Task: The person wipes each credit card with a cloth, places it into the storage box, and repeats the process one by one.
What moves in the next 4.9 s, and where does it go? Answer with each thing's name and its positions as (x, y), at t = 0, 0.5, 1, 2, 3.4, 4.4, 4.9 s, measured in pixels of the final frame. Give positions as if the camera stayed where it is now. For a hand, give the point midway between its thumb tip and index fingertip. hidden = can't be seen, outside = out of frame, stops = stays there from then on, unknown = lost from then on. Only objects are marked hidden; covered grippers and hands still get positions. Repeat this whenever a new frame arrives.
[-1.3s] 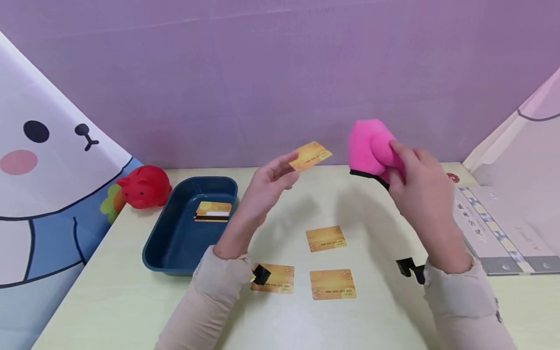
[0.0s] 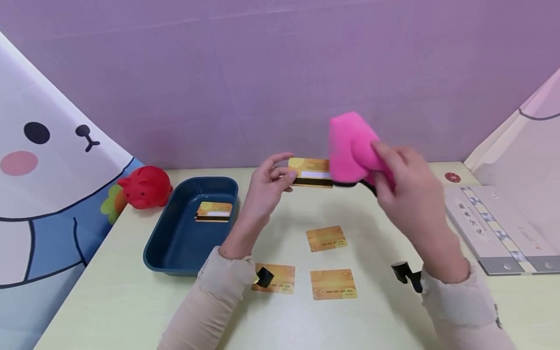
pink cloth: (354, 150) (305, 178) (312, 180) (366, 151) (314, 177) (352, 168) (360, 164)
gold credit card: (312, 172) hidden hidden (312, 166) hidden (312, 169) (291, 159)
left hand: (294, 164) (299, 175) (301, 179) (293, 162) (306, 179) (293, 163) (270, 154)
right hand: (374, 156) (317, 190) (322, 192) (381, 157) (326, 188) (364, 172) (377, 167)

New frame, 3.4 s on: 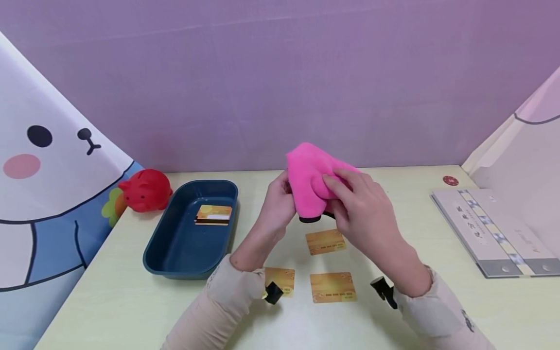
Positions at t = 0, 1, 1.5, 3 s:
pink cloth: (313, 180) (350, 170) (358, 167) hidden
gold credit card: hidden (311, 171) (290, 162) (216, 212)
left hand: (305, 181) (292, 166) (270, 157) unknown
right hand: (325, 191) (362, 174) (375, 170) unknown

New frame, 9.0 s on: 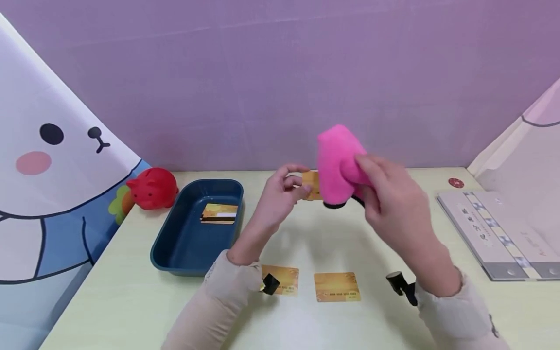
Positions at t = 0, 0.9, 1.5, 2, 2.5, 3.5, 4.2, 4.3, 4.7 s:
pink cloth: (341, 165) (316, 184) (347, 174) (368, 164) (373, 156) (320, 178) (340, 172) (349, 170) (364, 166)
gold credit card: (312, 186) (315, 183) (318, 181) (314, 164) (313, 171) hidden (315, 180) (320, 177) (316, 167)
left hand: (307, 179) (306, 186) (303, 173) (301, 169) (299, 173) (308, 183) (308, 173) (305, 171) (296, 163)
right hand: (356, 170) (328, 192) (364, 177) (384, 167) (390, 160) (330, 187) (356, 176) (364, 173) (381, 168)

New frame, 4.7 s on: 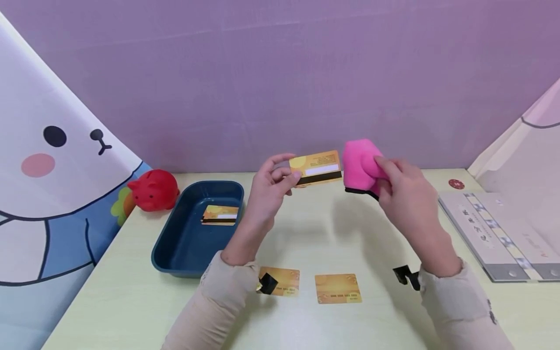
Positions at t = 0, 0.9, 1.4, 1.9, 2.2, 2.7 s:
pink cloth: (363, 167) (318, 182) (323, 179) (353, 172) (364, 168) hidden
gold credit card: (316, 168) hidden hidden (318, 176) (288, 170) hidden
left hand: (296, 164) (311, 186) (308, 181) (301, 168) (267, 161) unknown
right hand: (381, 169) (327, 191) (334, 188) (370, 173) (382, 170) unknown

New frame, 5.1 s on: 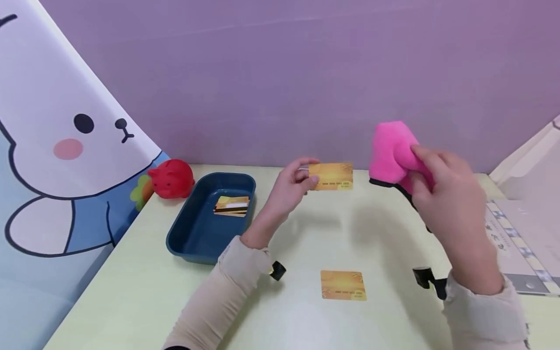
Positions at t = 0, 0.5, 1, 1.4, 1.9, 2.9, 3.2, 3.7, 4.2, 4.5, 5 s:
pink cloth: (395, 156) (329, 181) (327, 179) (346, 173) (370, 166) (343, 175) (370, 172) (385, 163) (382, 160) (350, 171) (332, 181)
gold credit card: (331, 176) (327, 177) (324, 179) (322, 180) (323, 172) (319, 180) (322, 171) (329, 168) (325, 175) (324, 183) hidden
left hand: (318, 169) (325, 183) (318, 180) (316, 173) (309, 168) (316, 172) (307, 165) (313, 169) (314, 173) (323, 178) (322, 183)
right hand: (413, 159) (341, 185) (336, 189) (363, 178) (383, 169) (359, 180) (387, 173) (402, 165) (399, 165) (369, 175) (343, 189)

